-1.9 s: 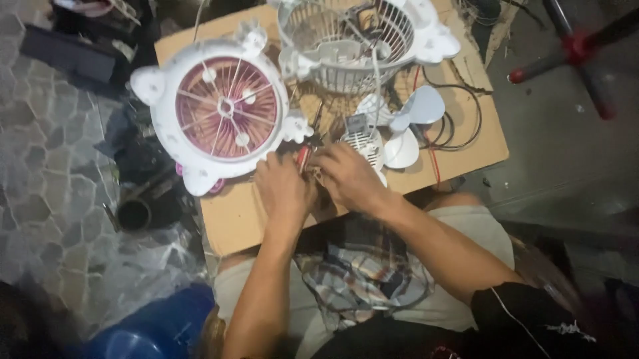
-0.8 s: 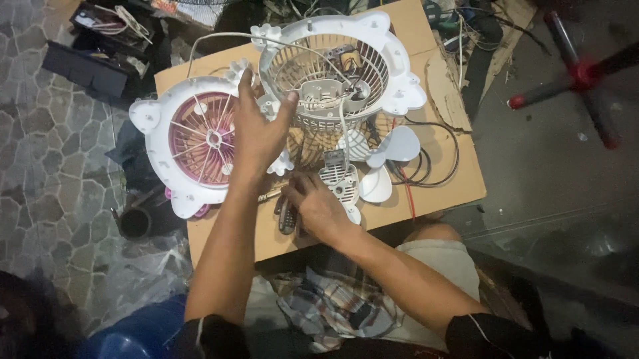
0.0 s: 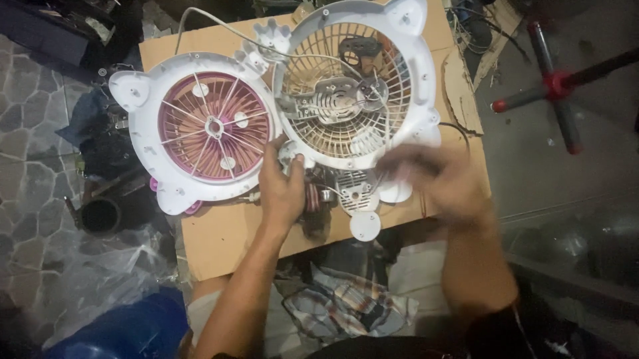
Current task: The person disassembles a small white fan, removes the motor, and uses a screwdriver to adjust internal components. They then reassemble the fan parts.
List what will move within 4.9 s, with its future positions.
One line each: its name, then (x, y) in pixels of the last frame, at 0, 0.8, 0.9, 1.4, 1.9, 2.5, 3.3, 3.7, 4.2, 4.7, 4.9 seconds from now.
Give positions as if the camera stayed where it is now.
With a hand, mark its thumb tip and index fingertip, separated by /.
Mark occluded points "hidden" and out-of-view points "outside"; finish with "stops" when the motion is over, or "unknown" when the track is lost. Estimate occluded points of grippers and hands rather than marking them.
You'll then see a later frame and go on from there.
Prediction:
fan motor stator with yellow coil: (359, 51) (352, 58) (352, 58) (355, 58) (353, 63) (366, 51) (335, 89) (337, 98) stops
right hand: (397, 171)/(375, 160) (355, 72)/(370, 43) (361, 74)/(364, 44) (365, 75)/(361, 41) (359, 72)/(359, 48) (370, 60)/(371, 41) (345, 81)/(341, 68) (345, 93)/(342, 82) (342, 88)/(344, 86) (342, 90)/(338, 79) (330, 116)/(336, 76)

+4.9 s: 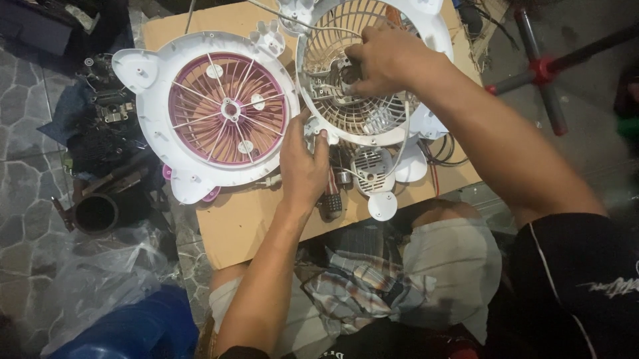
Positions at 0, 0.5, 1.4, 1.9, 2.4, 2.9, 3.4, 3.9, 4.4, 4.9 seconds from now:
fan motor stator with yellow coil: (355, 74) (358, 61) (355, 72) (353, 76) (356, 71) (352, 73) (351, 77) (350, 78) (355, 73) (356, 75)
right hand: (344, 92)/(348, 50) (359, 81)/(361, 61) (346, 80)/(358, 62) (341, 86)/(351, 70) (350, 84)/(362, 68) (360, 97)/(353, 54) (360, 98)/(355, 63) (361, 99)/(346, 52) (362, 95)/(350, 52) (356, 99)/(358, 61)

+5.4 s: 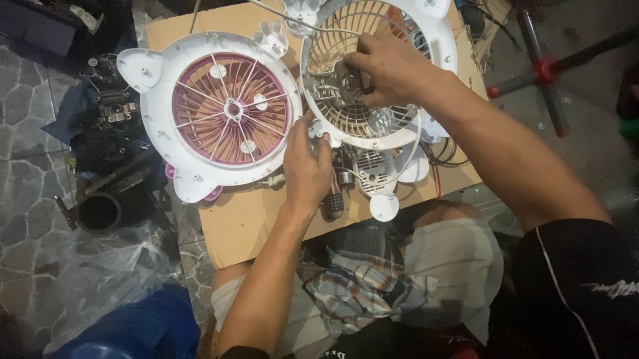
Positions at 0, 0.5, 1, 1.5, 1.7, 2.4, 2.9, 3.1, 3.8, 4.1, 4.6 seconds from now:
fan motor stator with yellow coil: (354, 82) (353, 80) (353, 78) (363, 61) (362, 62) (355, 60) (355, 68) (357, 72) (353, 80) stops
right hand: (365, 101)/(347, 58) (364, 99)/(348, 55) (360, 104)/(358, 63) (356, 67)/(353, 38) (354, 60)/(363, 44) (351, 87)/(353, 40) (362, 83)/(351, 35) (366, 88)/(358, 44) (356, 101)/(355, 56) (358, 100)/(340, 50) (360, 103)/(345, 60)

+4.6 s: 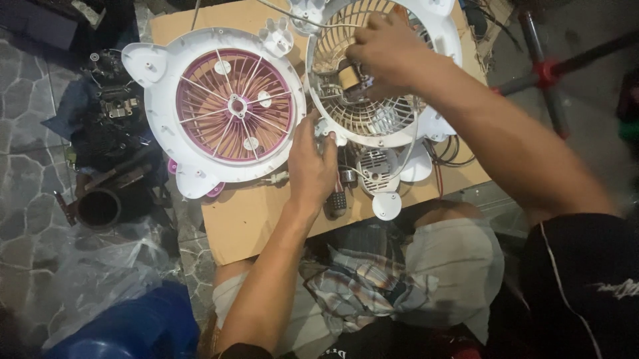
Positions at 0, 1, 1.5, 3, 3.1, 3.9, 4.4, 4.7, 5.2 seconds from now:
fan motor stator with yellow coil: (356, 77) (357, 80) (359, 72) (375, 62) (375, 64) (355, 80) (368, 69) (378, 55) (360, 79)
right hand: (365, 102)/(351, 59) (365, 101)/(351, 56) (360, 92)/(356, 47) (381, 80)/(364, 29) (375, 88)/(355, 32) (366, 101)/(350, 51) (377, 89)/(368, 54) (385, 75)/(377, 33) (368, 98)/(358, 63)

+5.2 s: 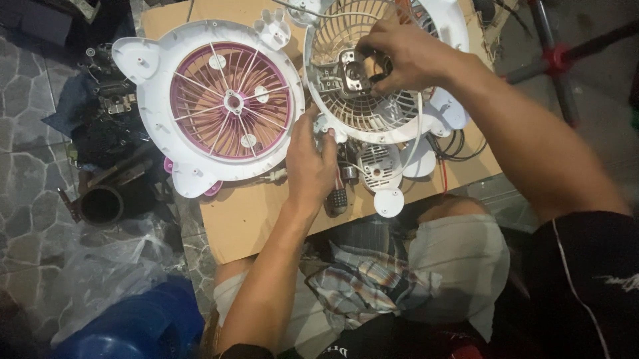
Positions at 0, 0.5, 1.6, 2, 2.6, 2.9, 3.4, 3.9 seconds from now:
left hand: (328, 131)/(316, 107) (328, 131)/(318, 109) (327, 133)/(317, 109) (326, 137)/(318, 113) (324, 136)/(316, 123) (323, 136)/(317, 121) (322, 138)/(318, 121) (324, 138)/(318, 130)

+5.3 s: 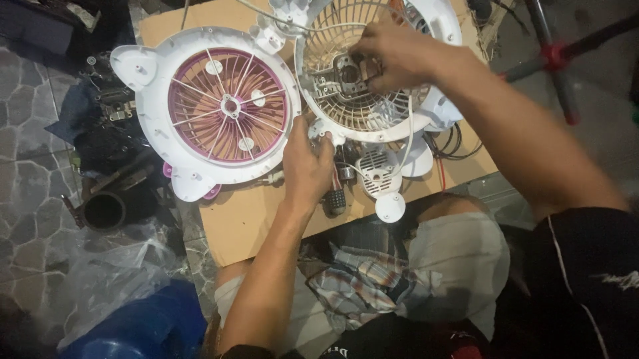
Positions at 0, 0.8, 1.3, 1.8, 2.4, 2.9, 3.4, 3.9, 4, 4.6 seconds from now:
red and black screwdriver: (335, 189) (335, 189) (335, 189) (335, 189) (335, 189) (335, 189) (340, 178) (381, 164) (383, 165) (394, 163)
white and pink front fan grille: (229, 106) (229, 106) (229, 106) (229, 106) (229, 106) (229, 106) (229, 106) (243, 104) (240, 92) (240, 86)
left hand: (327, 134)/(317, 116) (327, 128)/(312, 104) (323, 120)/(307, 98) (311, 114)/(301, 101) (312, 115)/(305, 103) (262, 120)/(262, 109) (225, 134)/(224, 122) (288, 164)/(279, 143) (293, 152)/(284, 132) (318, 154)/(322, 140)
right hand: (369, 87)/(350, 48) (366, 77)/(361, 39) (379, 44)/(374, 34) (377, 57)/(375, 40) (369, 84)/(356, 51) (392, 167)/(370, 155) (340, 202)/(338, 163) (408, 180)/(386, 154) (413, 181)/(390, 156) (427, 180)/(403, 159)

